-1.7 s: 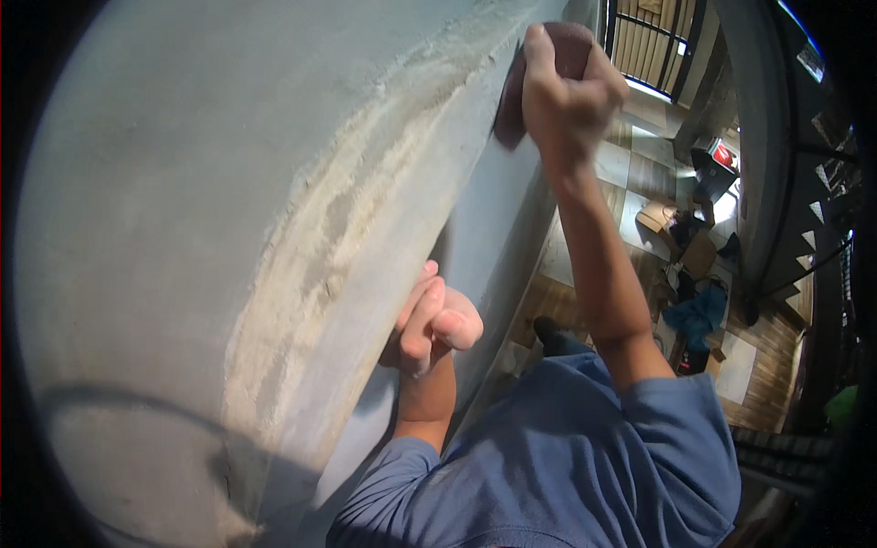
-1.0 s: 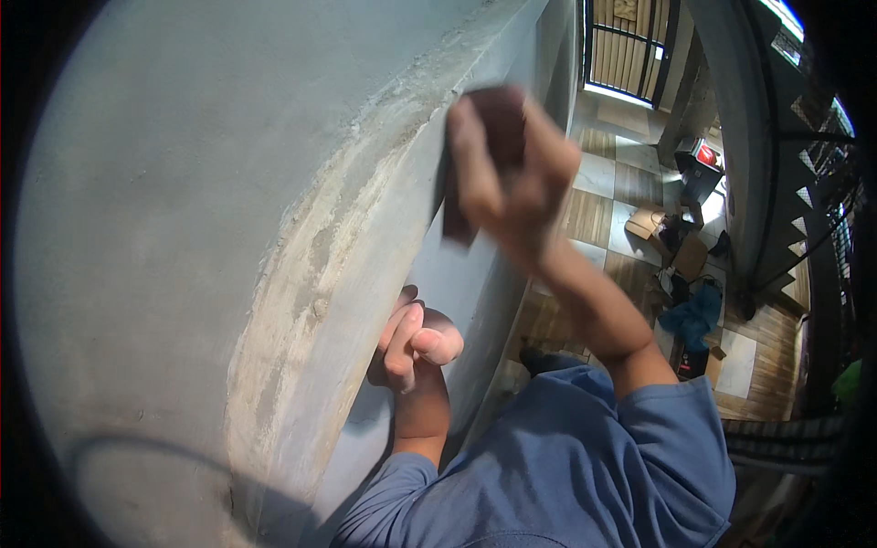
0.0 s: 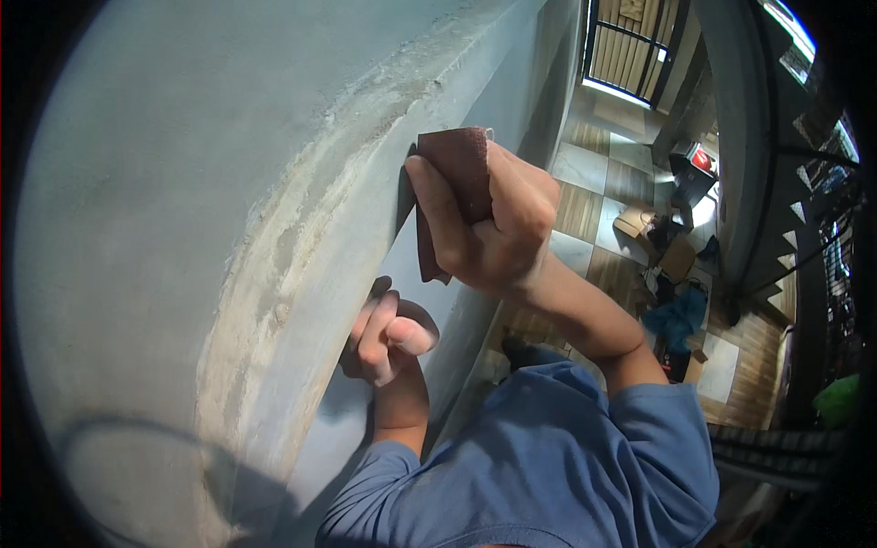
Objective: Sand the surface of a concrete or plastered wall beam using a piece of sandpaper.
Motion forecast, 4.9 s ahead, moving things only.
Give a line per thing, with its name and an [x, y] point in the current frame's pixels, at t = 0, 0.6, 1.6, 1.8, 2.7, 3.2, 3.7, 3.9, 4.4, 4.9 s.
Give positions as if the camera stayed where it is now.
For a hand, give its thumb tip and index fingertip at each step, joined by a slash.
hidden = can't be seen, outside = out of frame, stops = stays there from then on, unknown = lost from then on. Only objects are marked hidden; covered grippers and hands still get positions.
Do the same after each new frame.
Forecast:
folded reddish-brown sandpaper: [454, 189] [499, 130] [488, 133] [484, 141] [473, 154] [475, 128] [471, 129] [455, 102] [482, 142] [446, 83]
left hand: [378, 324]/[382, 303] [389, 311]/[386, 292] [384, 274]/[372, 268] [392, 273]/[387, 273] [458, 310]/[408, 258] [474, 264]/[413, 265] [448, 276]/[407, 267] [447, 265]/[412, 262] [449, 275]/[415, 275] [454, 297]/[414, 274]
right hand: [442, 124]/[456, 130] [458, 125]/[480, 122] [447, 125]/[484, 131] [442, 127]/[482, 131] [432, 133]/[453, 121] [436, 116]/[474, 122] [426, 116]/[451, 111] [416, 112]/[444, 103] [434, 122]/[471, 129] [410, 88]/[445, 90]

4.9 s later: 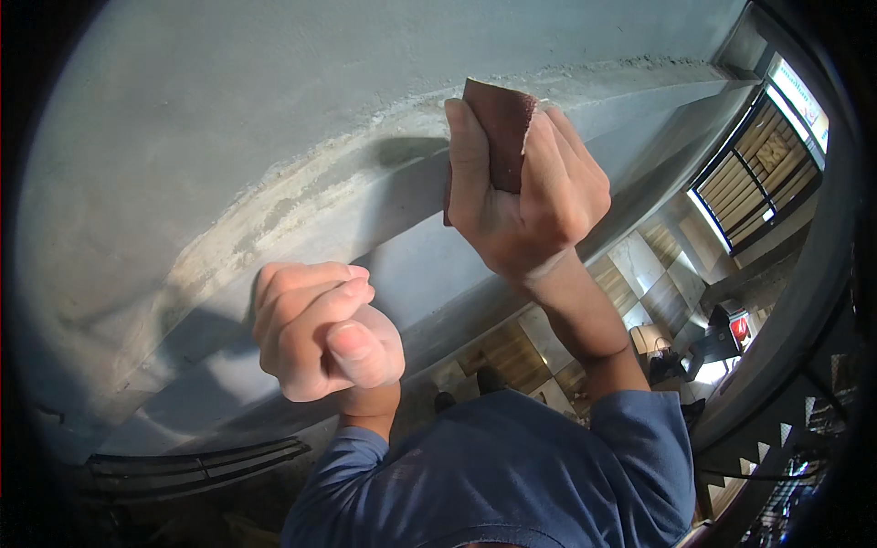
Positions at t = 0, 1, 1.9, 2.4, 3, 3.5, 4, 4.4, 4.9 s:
folded reddish-brown sandpaper: [495, 142] [504, 166] [521, 123] [575, 297] [516, 362] [534, 323] [533, 238] [510, 200] [526, 170]
left hand: [348, 329]/[353, 290] [329, 344]/[346, 299] [327, 347]/[342, 314] [345, 312]/[344, 283] [519, 337]/[509, 284] [515, 335]/[500, 296] [474, 304]/[438, 268] [477, 312]/[436, 274] [432, 324]/[423, 286]
right hand: [464, 128]/[488, 150] [471, 145]/[497, 167] [478, 99]/[507, 105] [539, 291]/[560, 288] [477, 346]/[496, 342] [486, 329]/[511, 306] [505, 222]/[521, 207] [496, 176]/[502, 152] [499, 163]/[509, 141]

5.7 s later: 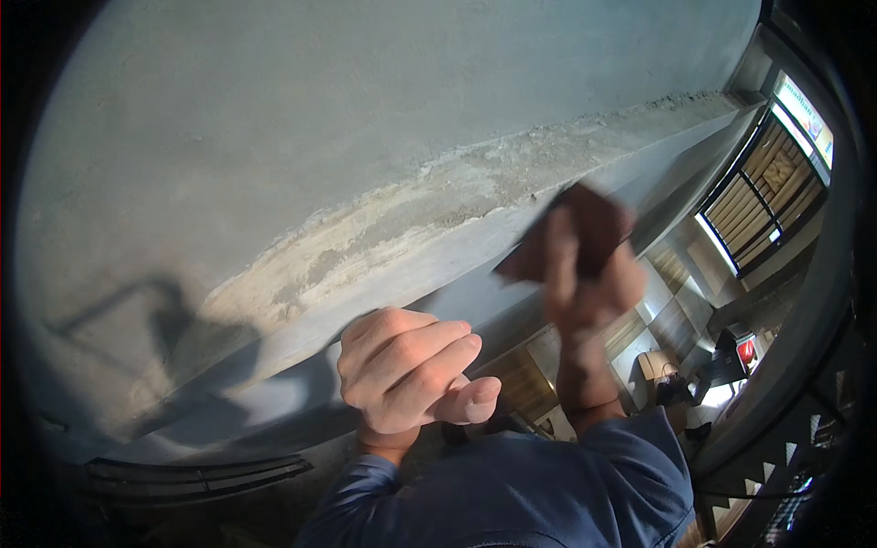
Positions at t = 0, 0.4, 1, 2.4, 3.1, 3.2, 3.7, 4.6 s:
folded reddish-brown sandpaper: [569, 236] [543, 258] [552, 253] [547, 257] [554, 235] [548, 240] [556, 214] [549, 249]
left hand: [500, 382]/[472, 338] [498, 374]/[467, 336] [496, 366]/[464, 338] [507, 348]/[471, 331] [497, 343]/[470, 333] [494, 348]/[469, 332] [495, 357]/[471, 336] [481, 352]/[463, 355]
right hand: [562, 212]/[571, 193] [534, 238]/[545, 225] [537, 220]/[550, 206] [528, 235]/[537, 220] [524, 213]/[538, 202] [522, 222]/[531, 213] [530, 207]/[545, 189] [544, 216]/[558, 210]

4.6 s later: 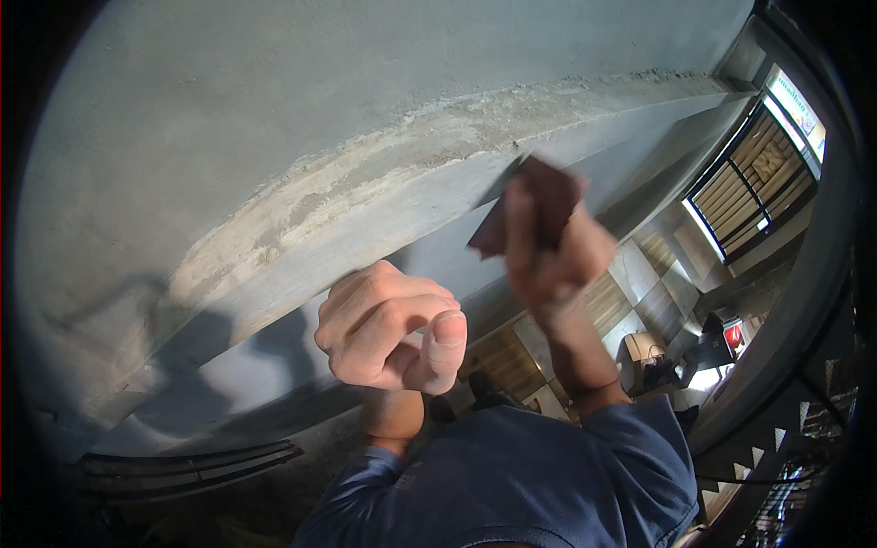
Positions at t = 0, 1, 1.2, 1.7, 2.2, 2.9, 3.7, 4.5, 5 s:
folded reddish-brown sandpaper: [530, 205] [523, 220] [547, 210] [570, 241] [581, 258] [551, 279] [521, 214] [530, 212] [523, 208]
left hand: [460, 301]/[443, 308] [466, 298]/[446, 298] [457, 291]/[439, 292] [472, 219]/[442, 260] [477, 185]/[458, 223] [563, 301]/[532, 278] [361, 277]/[374, 282] [382, 310]/[378, 307] [419, 317]/[410, 313]
right hand: [525, 173]/[539, 167] [512, 196]/[520, 184] [525, 197]/[535, 184] [567, 221]/[569, 218] [581, 243]/[576, 246] [540, 293]/[546, 270] [552, 196]/[523, 186] [563, 194]/[560, 193] [556, 191]/[540, 193]

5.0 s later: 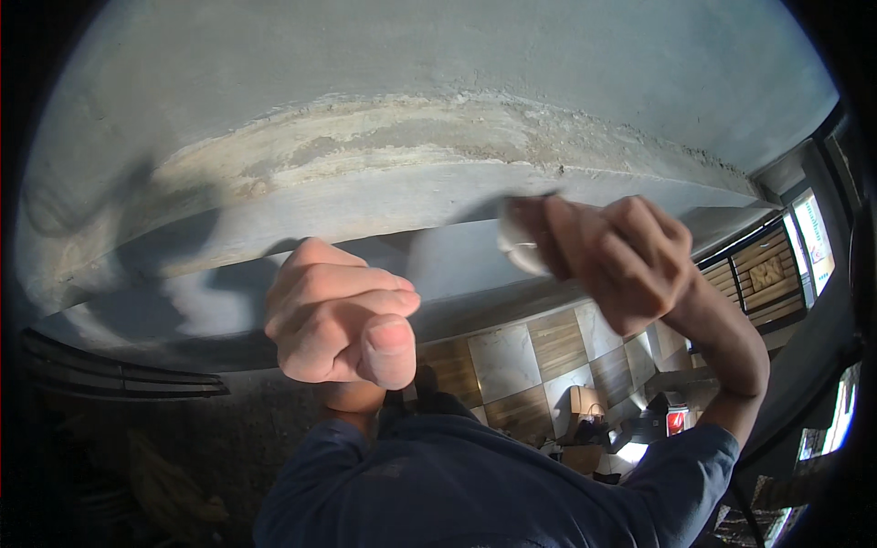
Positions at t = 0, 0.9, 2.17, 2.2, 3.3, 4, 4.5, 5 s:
folded reddish-brown sandpaper: [537, 236] [519, 259] [561, 244] [566, 246] [556, 247] [578, 233] [495, 262] [572, 239]
left hand: [404, 318]/[391, 307] [465, 325]/[457, 292] [477, 303]/[427, 301] [473, 304]/[424, 302] [449, 311]/[419, 302] [453, 303]/[425, 297] [440, 278]/[417, 302] [454, 272]/[416, 306]
right hand: [575, 232]/[561, 228] [568, 257]/[552, 226] [582, 246]/[567, 221] [582, 242]/[567, 216] [584, 227]/[577, 217] [600, 240]/[590, 224] [555, 257]/[530, 228] [602, 223]/[590, 207]

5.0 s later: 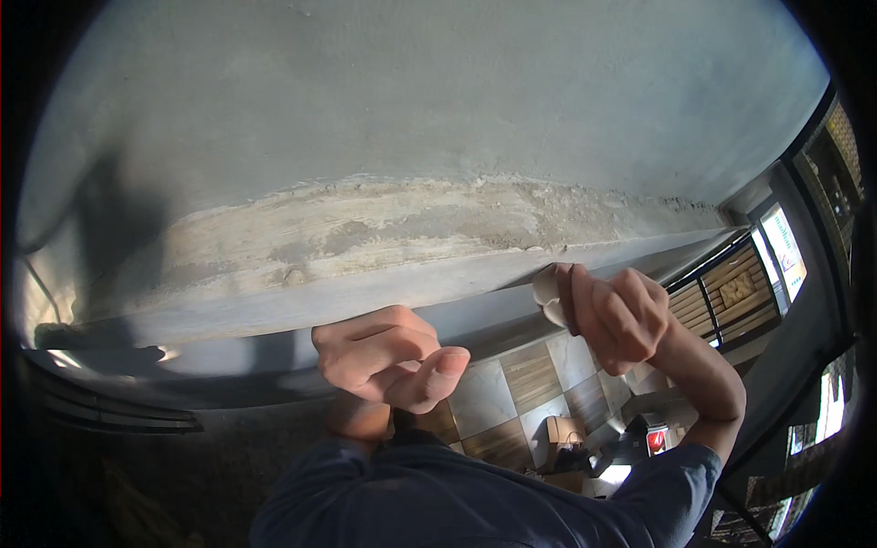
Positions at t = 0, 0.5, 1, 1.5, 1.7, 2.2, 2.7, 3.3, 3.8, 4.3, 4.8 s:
folded reddish-brown sandpaper: [559, 296] [540, 298] [504, 299] [550, 288] [529, 292] [533, 288] [530, 286] [497, 286] [506, 293] [542, 274] [508, 282]
left hand: [464, 341]/[422, 369] [447, 349]/[426, 366] [462, 429]/[444, 343] [470, 411]/[435, 347] [473, 405]/[436, 351] [418, 324]/[398, 333] [422, 285]/[407, 277] [392, 259]/[401, 278] [416, 267]/[409, 277] [434, 259]/[417, 257] [433, 249]/[415, 263]
right hand: [585, 279]/[577, 268] [563, 298]/[556, 276] [538, 291]/[539, 275] [539, 282]/[550, 269] [549, 284]/[559, 278] [541, 285]/[538, 280] [556, 277]/[559, 271] [542, 288]/[541, 280] [555, 292]/[557, 291] [562, 270]/[560, 276] [544, 272]/[533, 276]

